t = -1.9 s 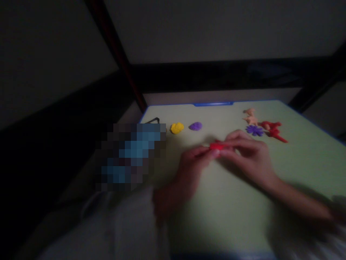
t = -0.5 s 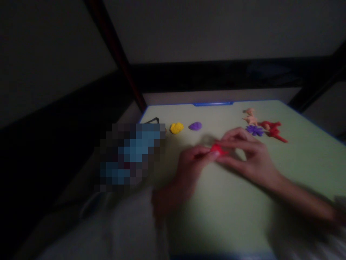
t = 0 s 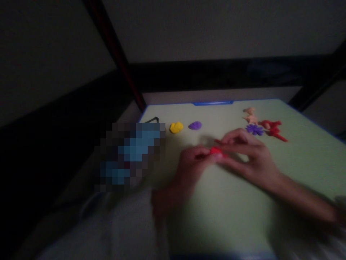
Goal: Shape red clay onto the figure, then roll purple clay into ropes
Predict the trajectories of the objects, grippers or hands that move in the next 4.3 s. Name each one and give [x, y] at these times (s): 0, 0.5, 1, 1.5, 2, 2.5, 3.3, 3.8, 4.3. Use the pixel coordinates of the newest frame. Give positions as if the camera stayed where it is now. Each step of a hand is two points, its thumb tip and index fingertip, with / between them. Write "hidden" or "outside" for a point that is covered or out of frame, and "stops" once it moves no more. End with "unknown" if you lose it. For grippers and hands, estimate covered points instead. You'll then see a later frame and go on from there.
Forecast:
left hand: [221, 155]/[218, 160] [220, 155]/[219, 160] [219, 153]/[220, 157] [219, 153]/[217, 161] [217, 153]/[219, 157] [219, 152]/[219, 157] [217, 153]/[219, 156] [217, 153]/[218, 156] [214, 151]/[215, 155]

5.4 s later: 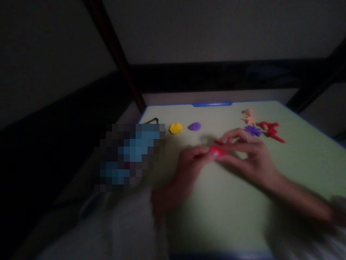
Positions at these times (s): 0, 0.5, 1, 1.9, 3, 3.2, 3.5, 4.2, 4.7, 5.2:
flattened red clay piece: [217, 151] [218, 153] [218, 152] [216, 151] [218, 160] [218, 160] [218, 159] [220, 162] [219, 159] [218, 149]
left hand: [216, 153]/[216, 159] [212, 151]/[214, 155] [215, 152]/[216, 156] [212, 153]/[212, 156] [214, 153]/[209, 165] [214, 154]/[207, 165] [213, 152]/[208, 164] [218, 156]/[216, 165] [215, 152]/[209, 164] [214, 150]/[210, 160]
right hand: [219, 157]/[214, 150] [219, 157]/[213, 152] [219, 157]/[213, 151] [219, 157]/[214, 149] [222, 167]/[222, 162] [223, 168]/[223, 162] [225, 164]/[227, 160] [226, 169]/[226, 164] [228, 158]/[226, 155] [223, 156]/[223, 143]

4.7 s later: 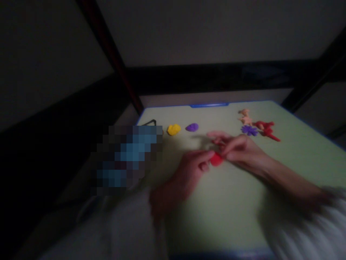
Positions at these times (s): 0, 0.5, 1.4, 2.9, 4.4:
flattened red clay piece: [216, 159] [215, 149] [216, 153] [215, 151] [214, 153]
right hand: [225, 158]/[223, 154] [221, 156]/[221, 143] [218, 156]/[216, 149] [217, 149]/[215, 146] [215, 154]/[213, 147]

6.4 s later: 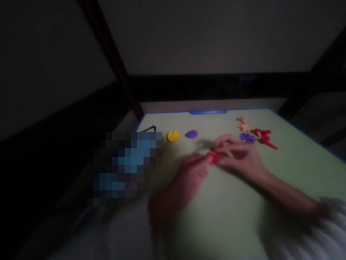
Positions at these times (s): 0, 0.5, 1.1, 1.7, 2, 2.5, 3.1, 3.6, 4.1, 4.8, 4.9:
right hand: [216, 162]/[215, 152] [215, 162]/[212, 154] [216, 162]/[214, 158] [217, 160]/[217, 158] [218, 157]/[220, 160] [216, 158]/[217, 156] [214, 161]/[213, 156] [214, 163]/[212, 158] [214, 164]/[213, 157] [214, 163]/[211, 153] [215, 162]/[213, 152]

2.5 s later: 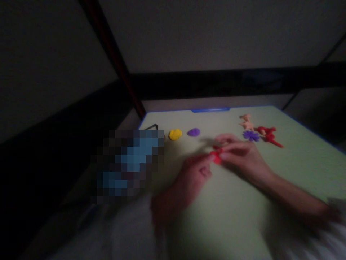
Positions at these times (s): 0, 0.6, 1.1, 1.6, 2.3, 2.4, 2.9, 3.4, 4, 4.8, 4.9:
right hand: [218, 156]/[219, 154] [216, 160]/[215, 154] [216, 161]/[214, 156] [217, 163]/[215, 156] [217, 161]/[213, 151] [217, 160]/[215, 151] [218, 160]/[213, 153] [217, 163]/[213, 156] [216, 164]/[211, 155] [218, 162]/[215, 155] [219, 161]/[217, 152]

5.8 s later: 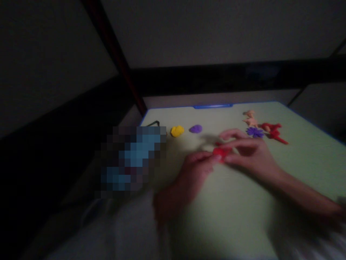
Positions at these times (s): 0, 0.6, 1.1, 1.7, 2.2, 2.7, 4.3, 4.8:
left hand: [216, 157]/[217, 162] [215, 155]/[215, 159] [216, 156]/[215, 158] [213, 154]/[214, 160] [215, 156]/[216, 158] [218, 158]/[220, 157] [212, 151]/[211, 163] [215, 154]/[214, 160]

